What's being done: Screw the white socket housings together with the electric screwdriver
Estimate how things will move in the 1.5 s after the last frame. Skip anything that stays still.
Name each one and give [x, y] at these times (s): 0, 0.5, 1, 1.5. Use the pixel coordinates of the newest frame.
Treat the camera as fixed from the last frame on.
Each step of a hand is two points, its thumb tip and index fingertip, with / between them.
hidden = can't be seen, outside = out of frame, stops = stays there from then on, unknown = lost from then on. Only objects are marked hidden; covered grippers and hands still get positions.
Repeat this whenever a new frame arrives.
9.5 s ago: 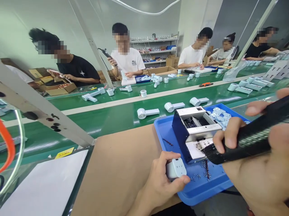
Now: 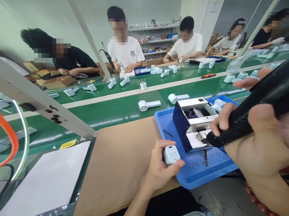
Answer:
black electric screwdriver: [253, 109] [254, 102] [272, 109] [275, 120]
right hand: [239, 104]/[262, 75] [222, 115]/[246, 95] [239, 113]/[275, 88] [282, 106]/[278, 82]

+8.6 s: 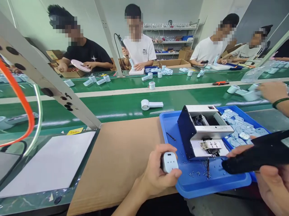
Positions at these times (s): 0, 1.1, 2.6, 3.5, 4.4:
black electric screwdriver: [260, 156] [278, 143] hidden outside [226, 140]
white socket housing: [170, 163] [176, 163] [175, 163] [176, 162] [179, 165]
left hand: [182, 177]/[174, 154] [185, 176]/[179, 154] [186, 172]/[178, 153] [185, 172]/[179, 152] [190, 179]/[184, 155]
right hand: [258, 157]/[248, 142] outside [223, 140]/[264, 90] [253, 129]/[272, 114] [216, 124]/[224, 91]

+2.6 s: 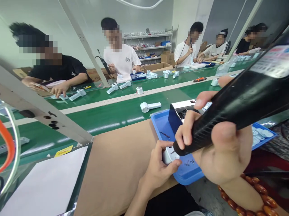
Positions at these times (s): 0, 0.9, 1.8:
black electric screwdriver: [235, 102] [239, 110] [192, 121]
left hand: [180, 160]/[172, 147] [179, 161]/[173, 145] [183, 165]/[178, 147]
right hand: [184, 120]/[207, 83] [214, 111]/[225, 98] [180, 110]/[188, 87]

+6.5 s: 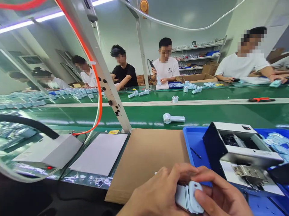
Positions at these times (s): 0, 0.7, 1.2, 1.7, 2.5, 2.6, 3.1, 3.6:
black electric screwdriver: [280, 174] outside outside outside [276, 139] [276, 134] hidden outside
white socket housing: [186, 197] [197, 179] [203, 182] [200, 181] [201, 183] [200, 184] [198, 182] [202, 180]
left hand: outside/[195, 172] [211, 195]/[200, 171] [216, 198]/[206, 175] [215, 198]/[202, 171] [216, 202]/[204, 175] [217, 208]/[202, 176] [207, 194]/[198, 172] [220, 196]/[212, 181]

